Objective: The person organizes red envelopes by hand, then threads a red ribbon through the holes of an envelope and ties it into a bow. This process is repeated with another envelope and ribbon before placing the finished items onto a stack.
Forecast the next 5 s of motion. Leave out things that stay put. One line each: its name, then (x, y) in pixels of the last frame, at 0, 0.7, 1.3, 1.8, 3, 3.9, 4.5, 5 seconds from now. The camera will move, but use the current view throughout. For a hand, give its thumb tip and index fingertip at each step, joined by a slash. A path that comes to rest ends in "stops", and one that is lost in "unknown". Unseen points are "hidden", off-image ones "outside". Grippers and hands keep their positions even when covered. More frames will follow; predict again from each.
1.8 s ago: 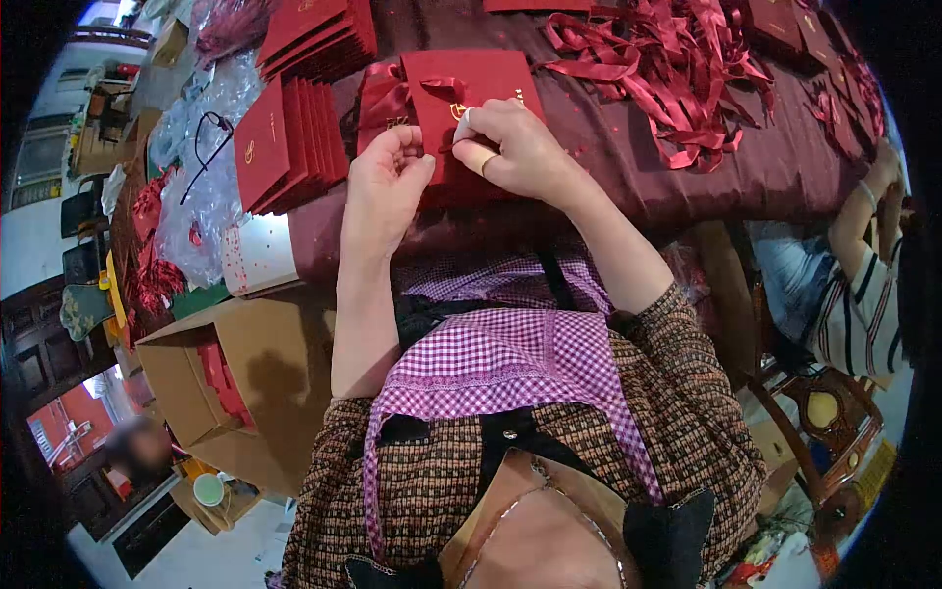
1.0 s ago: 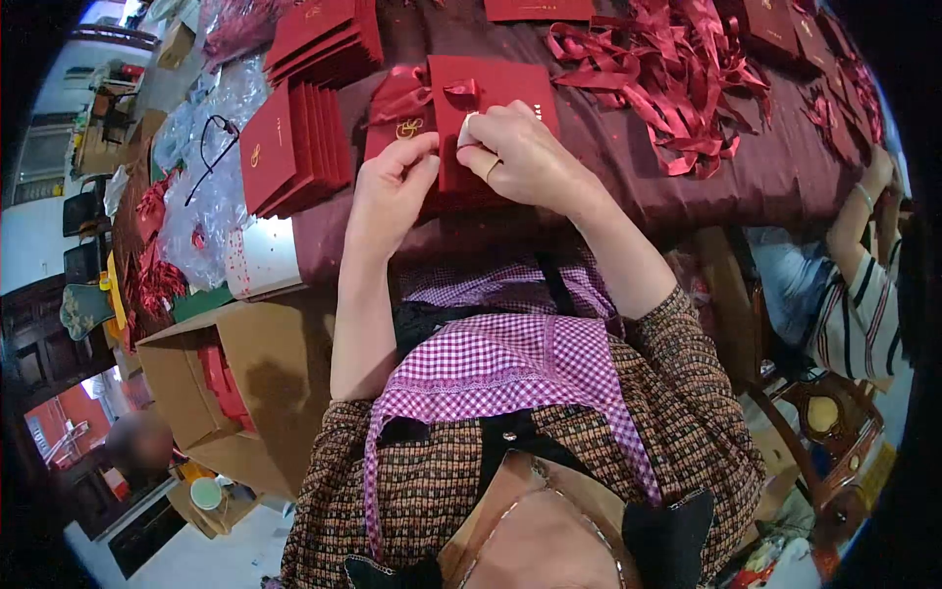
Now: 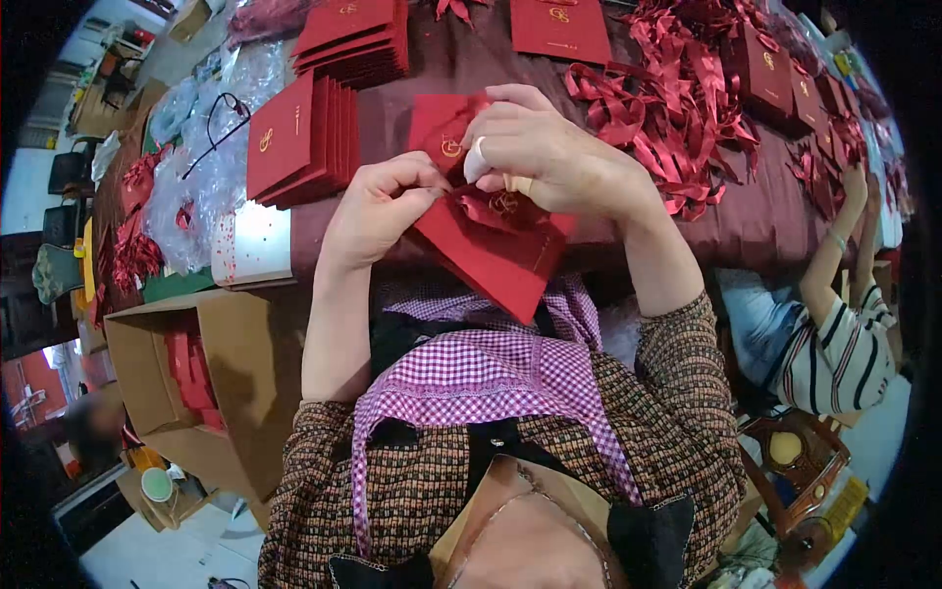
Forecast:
red paper gift bag with gold logo: (497, 243) (491, 201) (485, 199) outside (559, 17) stops
red paper gift bag with gold logo: (447, 135) (447, 135) (447, 135) (447, 135) (481, 162) (472, 183) (509, 188) (519, 205)
red satin ribbon: (497, 209) (495, 147) (489, 132) outside outside stops
red satin ribbon: hidden hidden hidden hidden (587, 113) (561, 133) (585, 134) (598, 145)
left hand: (427, 189)/(433, 187) (456, 182)/(462, 166) (431, 172)/(451, 158) (368, 100)/(405, 92) (433, 144)/(414, 136) (435, 160)/(429, 142) (436, 164)/(444, 142) (437, 168)/(441, 162)
right hand: (494, 187)/(488, 179) (512, 129)/(501, 118) (542, 113)/(546, 95) (572, 28)/outside (537, 125)/(536, 109) (458, 152)/(464, 142) (476, 155)/(478, 149) (465, 159)/(447, 143)

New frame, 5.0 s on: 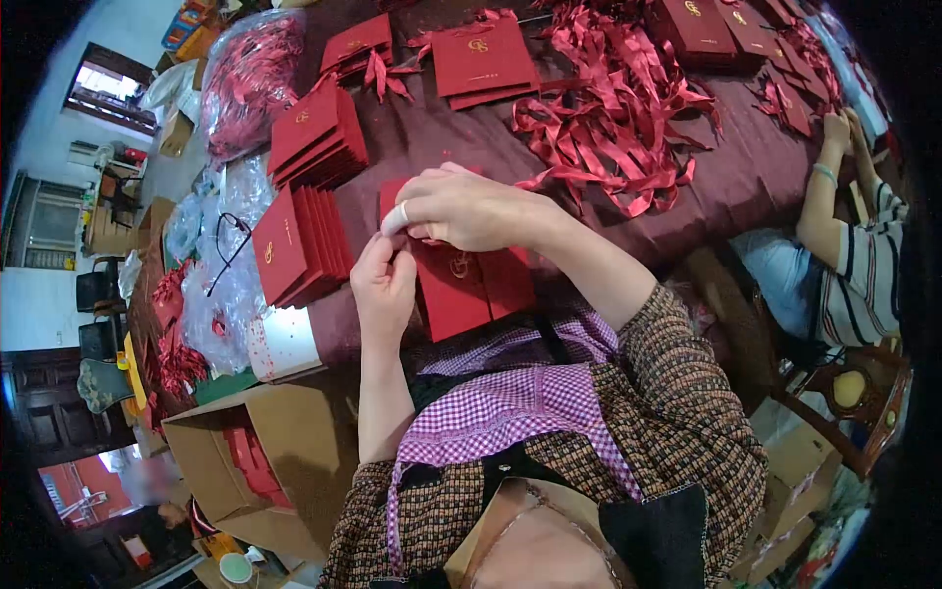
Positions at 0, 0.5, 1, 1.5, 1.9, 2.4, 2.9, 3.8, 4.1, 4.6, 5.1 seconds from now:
red paper gift bag with gold logo: (471, 265) (464, 267) (463, 272) (466, 275) (466, 273) (460, 246) (442, 230) (448, 212) (455, 191) stops
red satin ribbon: (533, 181) (464, 220) (451, 229) (450, 231) (459, 232) (471, 231) (462, 204) (419, 184) (436, 171) (428, 175) (423, 177)
left hand: (405, 249)/(407, 243) (360, 243)/(366, 235) (409, 245)/(409, 229) (408, 241)/(405, 235) (338, 236)/(335, 237) (407, 260)/(401, 260) (390, 246)/(392, 250) (407, 250)/(405, 228) (417, 230)/(414, 203) (412, 232)/(410, 214) (415, 234)/(415, 219)
right hand: (420, 237)/(401, 229) (436, 208)/(432, 203) (430, 216)/(422, 213) (432, 217)/(424, 220) (436, 210)/(428, 209) (451, 192)/(440, 165) (523, 218)/(522, 205) (491, 218)/(481, 208) (455, 218)/(450, 203) (433, 228)/(437, 220) (429, 222)/(438, 215)

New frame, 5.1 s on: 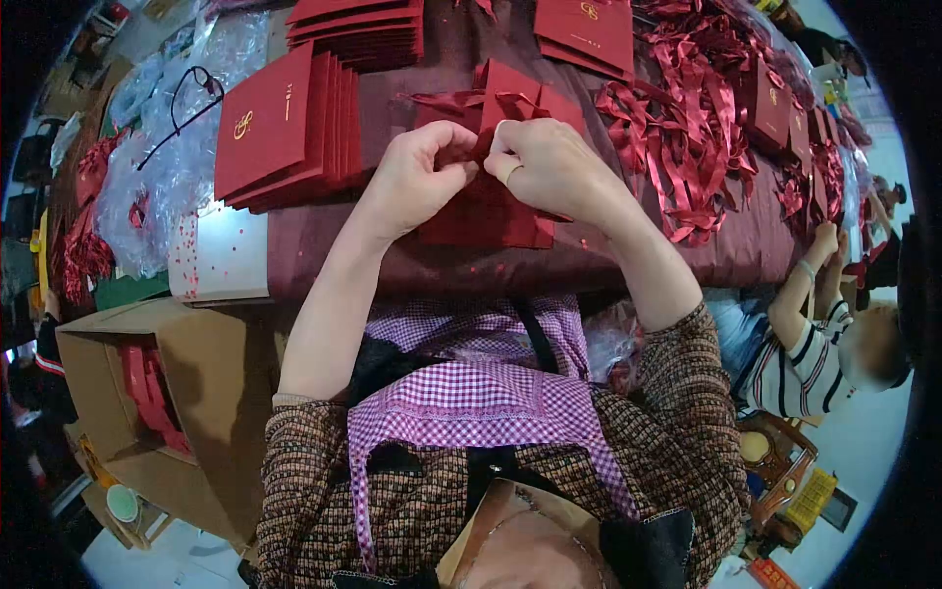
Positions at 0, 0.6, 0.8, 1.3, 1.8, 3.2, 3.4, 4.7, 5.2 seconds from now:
red paper gift bag with gold logo: (525, 135) (534, 126) (531, 124) (514, 115) (522, 119) (521, 142) (532, 141) (561, 190) (619, 284)
red satin ribbon: (512, 106) (519, 103) (516, 100) (505, 83) (510, 89) (512, 102) (523, 99) (548, 136) (610, 307)
left hand: (473, 167)/(477, 149) (479, 167)/(483, 144) (479, 167)/(484, 145) (467, 145)/(468, 123) (472, 153)/(475, 131) (473, 150)/(476, 141) (474, 162)/(489, 142) (481, 193)/(490, 183) (523, 268)/(554, 259)
right hand: (498, 161)/(506, 156) (504, 155)/(511, 155) (496, 162)/(514, 154) (515, 145)/(517, 130) (500, 150)/(508, 140) (510, 155)/(516, 141) (506, 155)/(513, 145) (528, 203)/(545, 192) (612, 284)/(624, 267)

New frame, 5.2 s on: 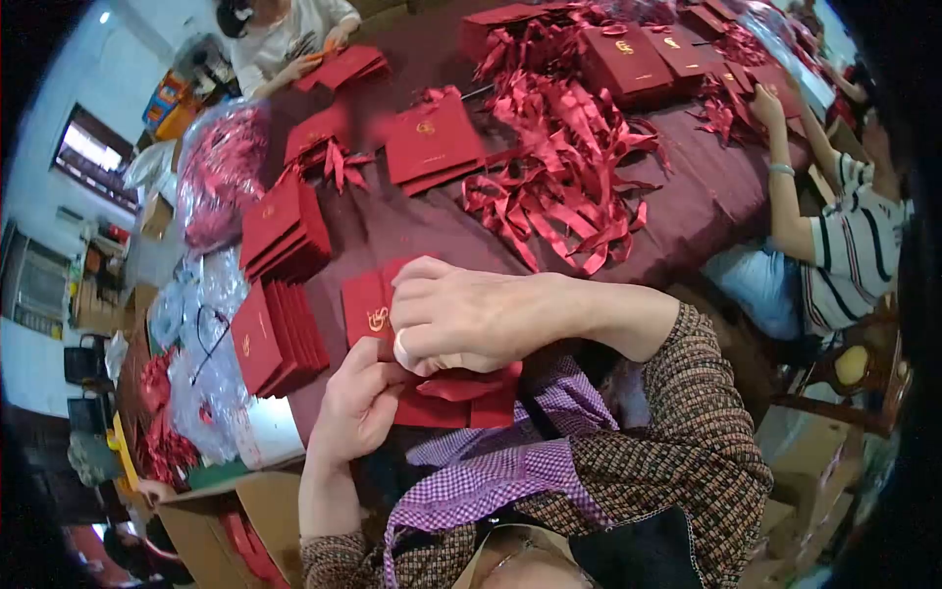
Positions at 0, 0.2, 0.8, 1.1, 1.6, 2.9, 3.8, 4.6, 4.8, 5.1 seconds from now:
red paper gift bag with gold logo: (459, 368) (446, 405) (408, 415) (433, 400) (394, 320) (399, 325) (405, 333) (399, 331) (402, 329) (406, 329)
red satin ribbon: (459, 387) (394, 397) (393, 383) (399, 365) hidden hidden hidden hidden hidden hidden
left hand: (390, 387)/(404, 374) (352, 378)/(354, 374) (376, 393)/(374, 363) (385, 385)/(378, 370) (339, 308)/(332, 300) (359, 328)/(349, 313) (369, 337)/(358, 321) (360, 337)/(350, 312) (364, 337)/(353, 309) (372, 339)/(355, 310)
right hand: (430, 376)/(422, 364) (457, 416)/(457, 411) (398, 373)/(400, 369) (401, 348)/(392, 345) (544, 268)/(519, 263) (376, 321)/(377, 310) (374, 313)/(379, 307) (385, 314)/(384, 304) stops

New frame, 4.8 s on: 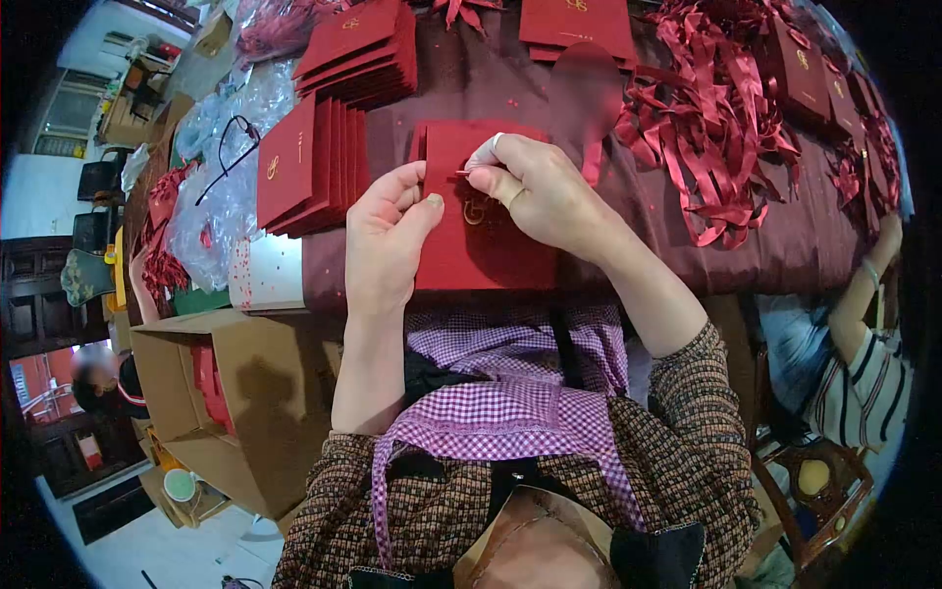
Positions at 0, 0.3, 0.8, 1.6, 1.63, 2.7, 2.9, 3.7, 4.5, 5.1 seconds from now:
red paper gift bag with gold logo: (487, 206) (493, 208) (502, 222) (509, 236) (509, 234) (527, 244) (509, 242) (521, 240) (474, 183) (494, 161)
red satin ribbon: (592, 159) (593, 159) (593, 163) (598, 156) (597, 157) (518, 214) (513, 206) (521, 179) (491, 125) (495, 106)
left hand: (436, 198)/(433, 159) (445, 205)/(434, 160) (451, 213)/(444, 174) (438, 221)/(447, 187) (437, 217)/(447, 184) (457, 203)/(467, 189) (454, 197)/(461, 183) (455, 223)/(444, 204) (409, 175)/(410, 189) (426, 162)/(435, 159)
right hand: (477, 172)/(480, 165) (474, 175)/(483, 166) (476, 183)/(486, 177) (484, 193)/(498, 182) (483, 197)/(497, 185) (491, 175)/(462, 153) (492, 176)/(475, 169) (509, 147)/(495, 144) (561, 118)/(560, 117) (577, 105)/(564, 88)

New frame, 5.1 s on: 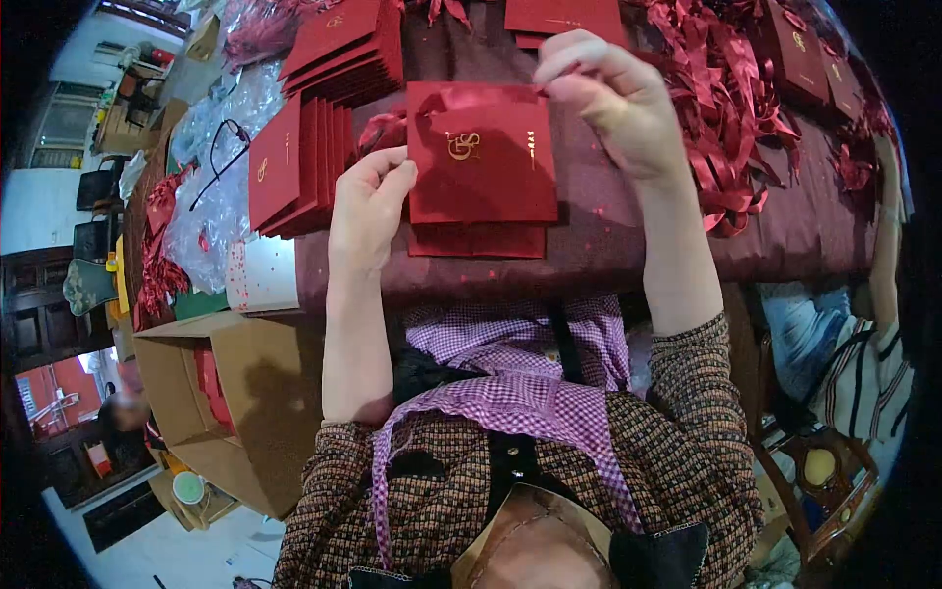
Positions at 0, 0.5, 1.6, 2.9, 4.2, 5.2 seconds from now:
red paper gift bag with gold logo: (481, 153) (481, 156) (488, 161) (496, 148) (520, 297) (527, 249)
red satin ribbon: (474, 96) (448, 132) (461, 140) (475, 129) (498, 238) (522, 185)
left hand: (411, 157)/(421, 154) (425, 183)/(429, 155) (449, 208)/(447, 172) (457, 204)/(459, 183) (399, 203)/(407, 200) (322, 154)/(337, 144)
right hand: (559, 90)/(545, 74) (472, 181)/(465, 169) (479, 201)/(483, 196) (490, 196)/(496, 188) (528, 244)/(532, 229) (570, 218)/(541, 168)

